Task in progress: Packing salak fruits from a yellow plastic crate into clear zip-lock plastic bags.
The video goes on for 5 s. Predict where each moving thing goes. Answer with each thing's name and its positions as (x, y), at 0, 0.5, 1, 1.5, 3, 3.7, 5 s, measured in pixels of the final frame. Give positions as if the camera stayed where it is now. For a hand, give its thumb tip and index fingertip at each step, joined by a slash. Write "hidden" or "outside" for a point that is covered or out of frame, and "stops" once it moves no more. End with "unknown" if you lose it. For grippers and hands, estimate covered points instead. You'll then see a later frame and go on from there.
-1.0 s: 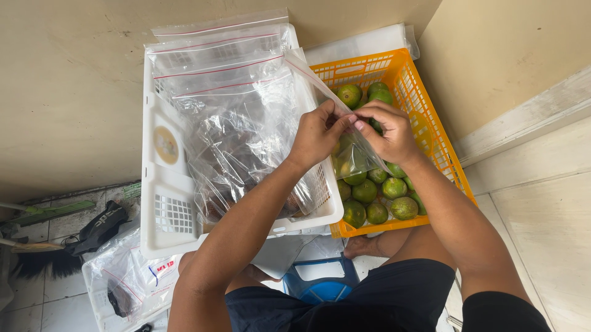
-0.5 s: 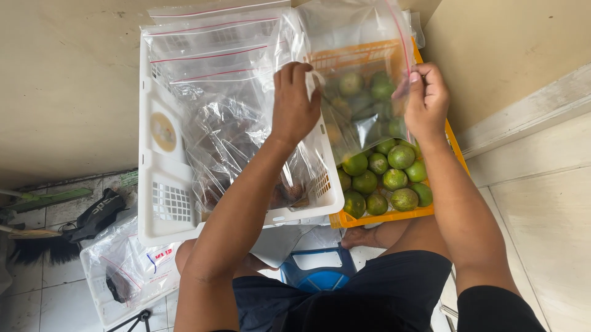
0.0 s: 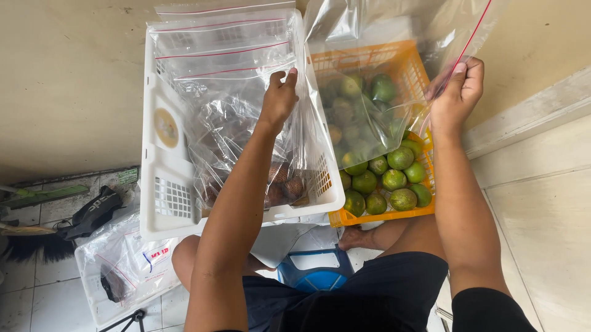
clear zip-lock bag with red seal: (383, 74) (382, 63) (378, 51) (378, 51) (320, 86) (351, 96) (355, 59)
left hand: (293, 69)/(286, 75) (286, 61)/(287, 74) (269, 56)/(271, 51) (263, 43)/(261, 63) (361, 106)/(353, 115) (351, 110)/(346, 121) (294, 62)/(289, 64)
right hand: (463, 65)/(454, 70) (473, 63)/(463, 69) (475, 61)/(464, 64) (470, 60)/(459, 65) (362, 108)/(366, 108) (401, 86)/(402, 83) (439, 59)/(436, 62)

